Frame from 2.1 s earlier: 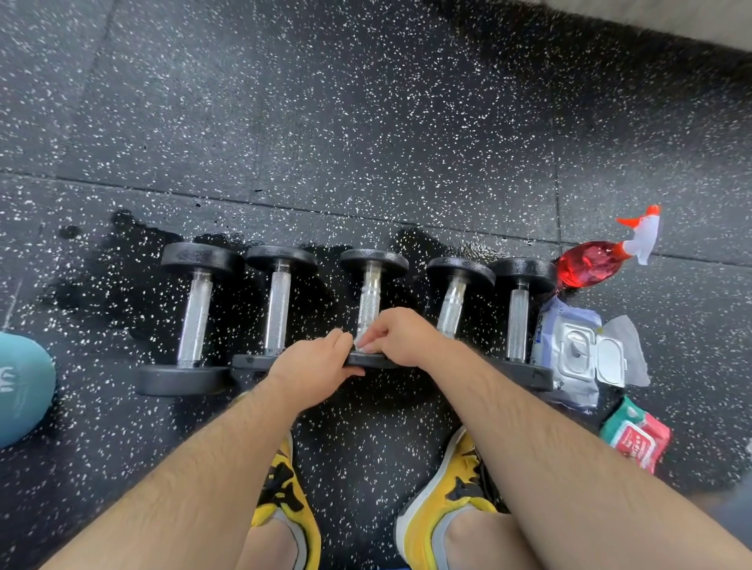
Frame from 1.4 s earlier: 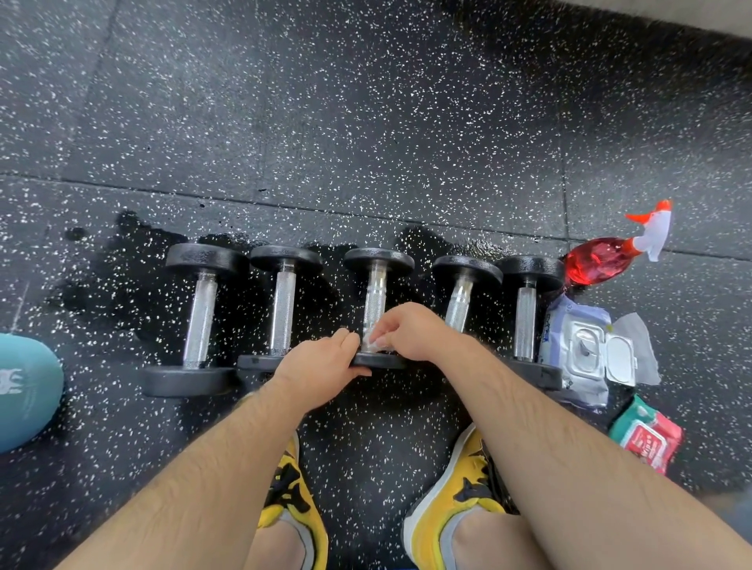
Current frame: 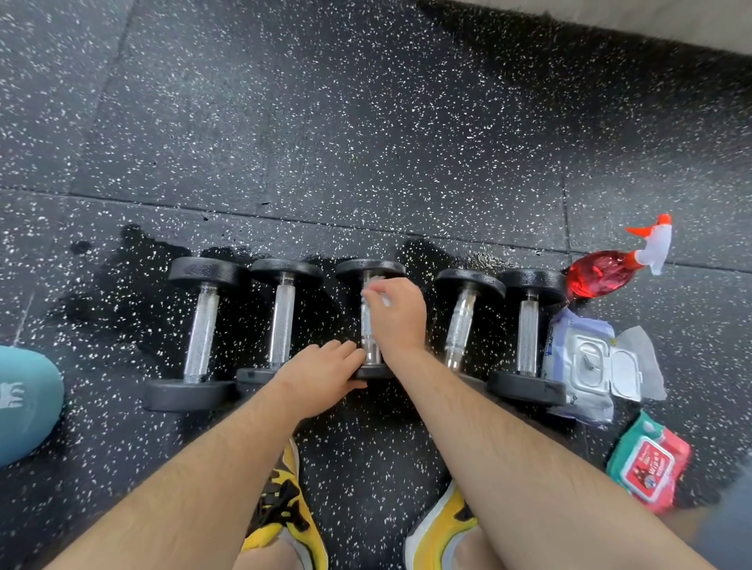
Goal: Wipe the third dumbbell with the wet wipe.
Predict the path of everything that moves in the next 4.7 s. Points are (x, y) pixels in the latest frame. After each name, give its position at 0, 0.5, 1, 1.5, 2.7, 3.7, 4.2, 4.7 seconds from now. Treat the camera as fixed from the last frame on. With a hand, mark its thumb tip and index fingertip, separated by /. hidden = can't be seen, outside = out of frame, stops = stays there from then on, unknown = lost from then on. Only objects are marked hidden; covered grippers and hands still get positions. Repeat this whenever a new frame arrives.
white wet wipe: (377, 293) (373, 291) (371, 288) (366, 297) (374, 295) (358, 311) (380, 305) (372, 308)
right hand: (368, 289)/(363, 294) (363, 288)/(362, 293) (361, 290)/(361, 297) (356, 299)/(357, 305) (360, 293)/(377, 304) (360, 306)/(370, 313) (377, 304)/(386, 319) (366, 310)/(380, 318)

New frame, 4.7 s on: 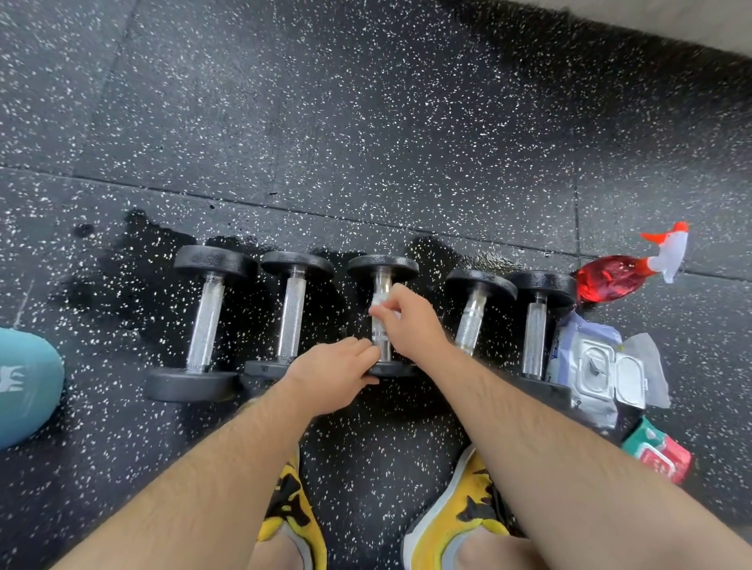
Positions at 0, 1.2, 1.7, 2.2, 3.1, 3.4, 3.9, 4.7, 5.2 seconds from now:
white wet wipe: (380, 304) (371, 349) (394, 286) (394, 285) (381, 282) (378, 285) (378, 283) (372, 294) (378, 283)
left hand: (379, 375)/(372, 358) (372, 374)/(354, 358) (374, 375)/(355, 360) (375, 378)/(357, 362) stops
right hand: (373, 306)/(387, 315) (382, 357)/(369, 356) (401, 279)/(396, 282) (389, 278)/(391, 290) (377, 278)/(393, 287) (368, 291)/(382, 292) (368, 280)/(382, 296) (367, 305)/(392, 300) (370, 273)/(378, 290)

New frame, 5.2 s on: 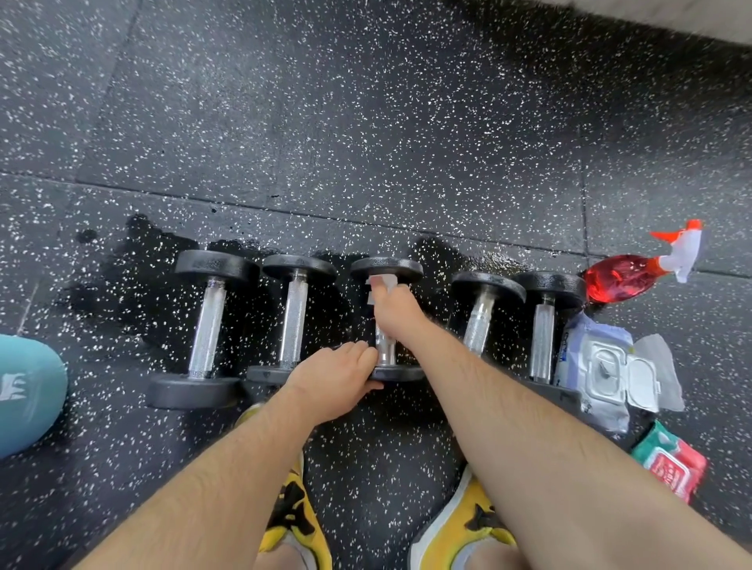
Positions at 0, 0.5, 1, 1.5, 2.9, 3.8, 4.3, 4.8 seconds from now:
white wet wipe: (382, 286) (384, 295) (381, 301) (378, 306) (379, 335) (379, 338) (383, 350) (383, 349)
left hand: (381, 382)/(365, 364) (381, 382)/(366, 364) (381, 381)/(365, 365) (383, 381)/(368, 364) (382, 382)/(374, 350) (382, 381)/(367, 364) (382, 381)/(367, 364) (377, 382)/(356, 368)
right hand: (373, 276)/(382, 293) (381, 289)/(385, 311) (375, 296)/(384, 318) (377, 306)/(386, 321) (366, 352)/(385, 352) (371, 334)/(399, 342) (370, 358)/(403, 360) (381, 357)/(411, 360)

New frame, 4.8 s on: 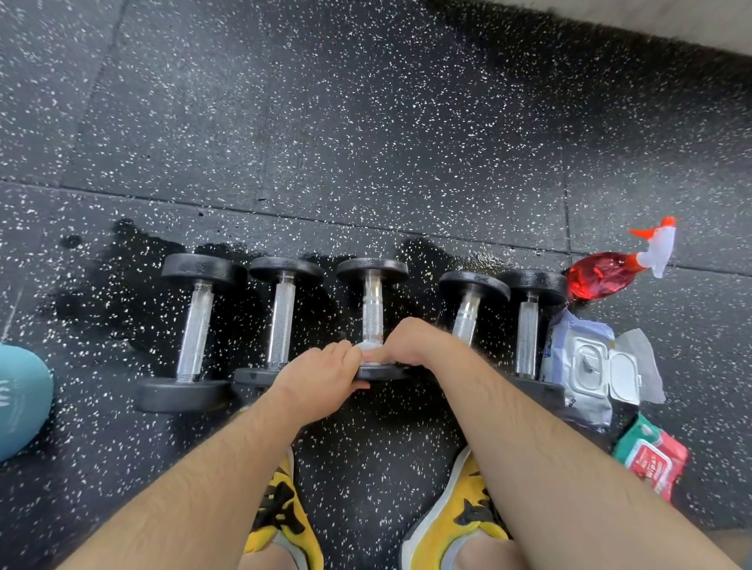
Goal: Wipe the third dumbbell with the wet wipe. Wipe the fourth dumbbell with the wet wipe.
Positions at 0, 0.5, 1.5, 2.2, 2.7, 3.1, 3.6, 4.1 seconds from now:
white wet wipe: (370, 349) (365, 344) (371, 308) (367, 307) (368, 312) (371, 346) (347, 322) (310, 306)
left hand: (365, 381)/(344, 368) (365, 380)/(349, 361) (372, 378)/(353, 363) (371, 380)/(353, 363) (371, 383)/(354, 367) (370, 381)/(362, 356) (370, 381)/(358, 355) (300, 393)/(268, 374)
right hand: (368, 356)/(398, 359) (363, 342)/(389, 353) (358, 308)/(377, 322) (371, 299)/(390, 318) (370, 306)/(385, 325) (379, 350)/(390, 359) (356, 317)/(361, 328) (324, 305)/(320, 309)

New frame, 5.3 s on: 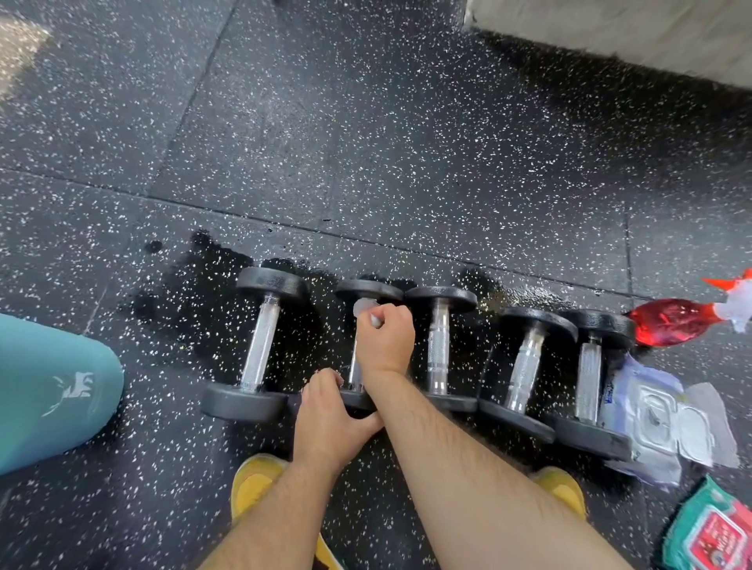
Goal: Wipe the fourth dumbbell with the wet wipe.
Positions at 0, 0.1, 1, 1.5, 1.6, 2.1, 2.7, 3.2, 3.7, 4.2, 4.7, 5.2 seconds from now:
white wet wipe: (367, 310) (368, 307) (364, 311) (363, 316) (363, 317) (360, 323) (357, 327) (354, 327) (356, 333) (351, 339) (348, 344) (347, 346)
left hand: (386, 412)/(345, 386) (387, 411)/(346, 386) (390, 407)/(345, 389) (391, 406)/(345, 390) (393, 405)/(347, 389) (391, 406)/(345, 390) (385, 408)/(342, 382) (386, 408)/(338, 375) stops
right hand: (371, 314)/(368, 329) (373, 307)/(370, 319) (363, 322)/(357, 327) (365, 323)/(354, 321) (365, 318)/(356, 303) (361, 325)/(351, 320) (362, 326)/(359, 323) (358, 323)/(358, 322) (357, 330)/(356, 327) (359, 335)/(353, 335) (355, 346)/(345, 344) (349, 348)/(342, 346)

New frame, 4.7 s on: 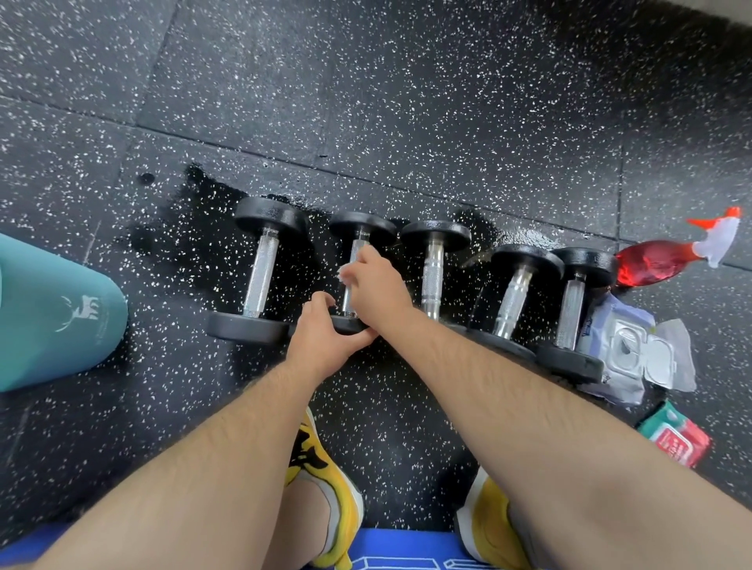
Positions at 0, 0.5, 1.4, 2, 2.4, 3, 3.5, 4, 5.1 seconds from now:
white wet wipe: (345, 276) (345, 277) (343, 284) (343, 294) (343, 299) (343, 310) (346, 311) (346, 309) (365, 239)
right hand: (353, 277)/(342, 276) (347, 279)/(340, 277) (348, 283)/(347, 275) (343, 291)/(341, 290) (346, 295)/(344, 294) (353, 308)/(347, 306) (353, 313)/(347, 312) (350, 309)/(345, 310) (374, 234)/(373, 241)

